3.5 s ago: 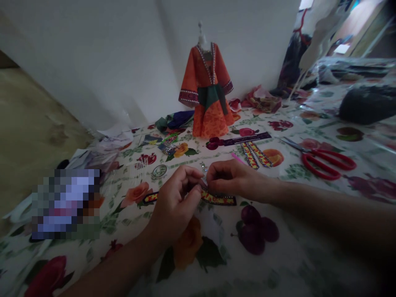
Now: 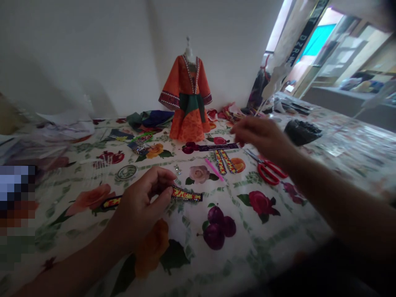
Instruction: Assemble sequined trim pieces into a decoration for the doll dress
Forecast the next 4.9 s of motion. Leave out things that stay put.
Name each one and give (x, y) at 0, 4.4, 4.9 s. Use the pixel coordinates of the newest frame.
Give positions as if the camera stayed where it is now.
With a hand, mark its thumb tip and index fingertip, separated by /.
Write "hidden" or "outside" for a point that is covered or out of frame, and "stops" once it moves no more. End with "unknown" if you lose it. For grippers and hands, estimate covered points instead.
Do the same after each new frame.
yellow-red sequined trim strip: (185, 195) hidden (197, 195)
right hand: (234, 134)/(232, 137) (224, 162)/(225, 168) (221, 167)/(223, 170)

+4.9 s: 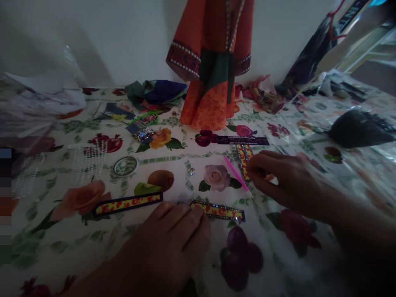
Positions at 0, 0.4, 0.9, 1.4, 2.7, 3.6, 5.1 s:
pink pen-shaped craft tool: (235, 174) (229, 173) (242, 180) (244, 178) (206, 156) stops
left hand: (198, 235)/(209, 222) (204, 236)/(212, 216) (213, 241)/(212, 218) (214, 242)/(209, 218) (210, 236)/(209, 223) stops
right hand: (250, 174)/(251, 177) (244, 182)/(241, 180) (231, 197)/(232, 194) (227, 197)/(222, 191) (195, 169)/(196, 170) stops

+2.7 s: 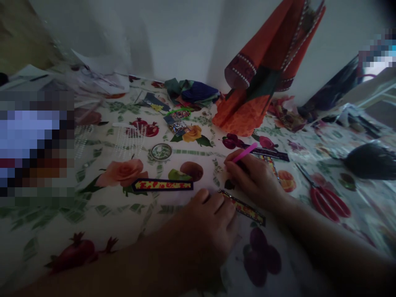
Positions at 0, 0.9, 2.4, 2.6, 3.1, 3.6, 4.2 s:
pink pen-shaped craft tool: (241, 155) (242, 156) (243, 156) (243, 156) (249, 154) (247, 171) (244, 172)
left hand: (235, 228)/(234, 216) (235, 228)/(231, 217) (233, 229)/(230, 221) (233, 227)/(229, 223) (234, 228)/(231, 221) (233, 230)/(232, 220) (234, 232)/(233, 216)
right hand: (228, 164)/(227, 166) (228, 164)/(227, 165) (229, 165)/(227, 166) (229, 165)/(227, 166) (231, 163)/(230, 164) (231, 183)/(231, 186) (229, 183)/(230, 187)

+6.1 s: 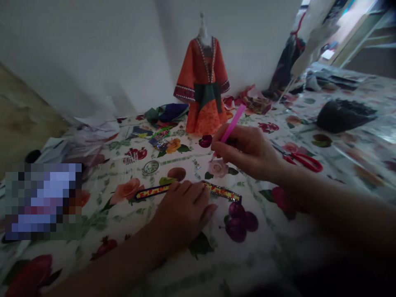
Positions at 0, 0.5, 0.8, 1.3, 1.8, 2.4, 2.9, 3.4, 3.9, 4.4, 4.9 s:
pink pen-shaped craft tool: (230, 130) (264, 115) (260, 111) (267, 100) (285, 76) (321, 44) outside (316, 76) (291, 105) (294, 113) (294, 113)
yellow-red sequined trim strip: (222, 192) (219, 190) (219, 190) (219, 193) (212, 197) (210, 198) stops
yellow-red sequined trim strip: (241, 157) (241, 157) (241, 157) (241, 157) (241, 157) (241, 157) (241, 157) (241, 157) (241, 157) (241, 157) (245, 170)
left hand: (213, 203)/(210, 192) (195, 183)/(202, 184) (200, 188)/(207, 185) (217, 211)/(218, 198) (206, 197)/(208, 193) (202, 190)/(210, 189) (170, 166)/(187, 169) unknown
right hand: (212, 147)/(214, 153) (232, 147)/(233, 154) (231, 142)/(233, 149) (238, 130)/(239, 138) (249, 107)/(248, 113) (266, 86)/(269, 99) (292, 68)/(297, 83) (276, 106)/(278, 114) (268, 124)/(266, 130) (273, 127)/(270, 129) (273, 127)/(270, 130)

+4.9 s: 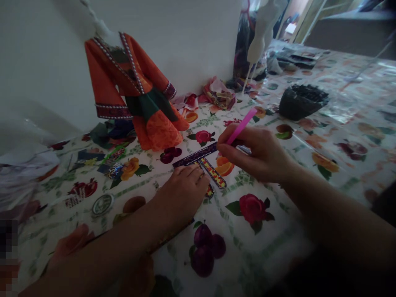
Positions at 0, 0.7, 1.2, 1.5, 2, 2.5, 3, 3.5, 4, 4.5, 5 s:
pink pen-shaped craft tool: (239, 130) (229, 140) (232, 155) (235, 166) (232, 172) (232, 174) (233, 172) (252, 181) (244, 188) hidden hidden
yellow-red sequined trim strip: (209, 189) (210, 198) (210, 193) (210, 190) (209, 184) (216, 190) (228, 203) stops
yellow-red sequined trim strip: (214, 174) (214, 174) (214, 174) (214, 174) (214, 174) (228, 188) (233, 192) (233, 192) (230, 190) stops
dark purple sequined band: (196, 155) (209, 155) (210, 155) (207, 157) (205, 167) stops
left hand: (204, 187)/(208, 179) (213, 172)/(213, 175) (213, 176)/(215, 174) (213, 187)/(214, 181) (219, 212)/(223, 209) (222, 210)/(227, 210) (221, 198)/(225, 188) (225, 200)/(225, 183) (222, 202)/(225, 188) stops
right hand: (220, 150)/(219, 151) (218, 146)/(212, 147) (221, 158)/(219, 161) (227, 168)/(227, 172) (230, 174)/(231, 179) (232, 175)/(227, 181) (229, 172)/(230, 177) (233, 179)/(237, 182) (233, 187)/(233, 189) stops

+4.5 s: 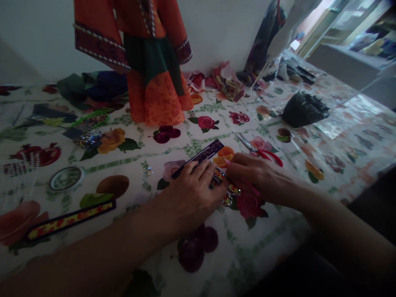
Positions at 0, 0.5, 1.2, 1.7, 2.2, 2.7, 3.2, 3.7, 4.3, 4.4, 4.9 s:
right hand: (232, 179)/(233, 182) (235, 177)/(234, 182) (233, 174)/(233, 172) stops

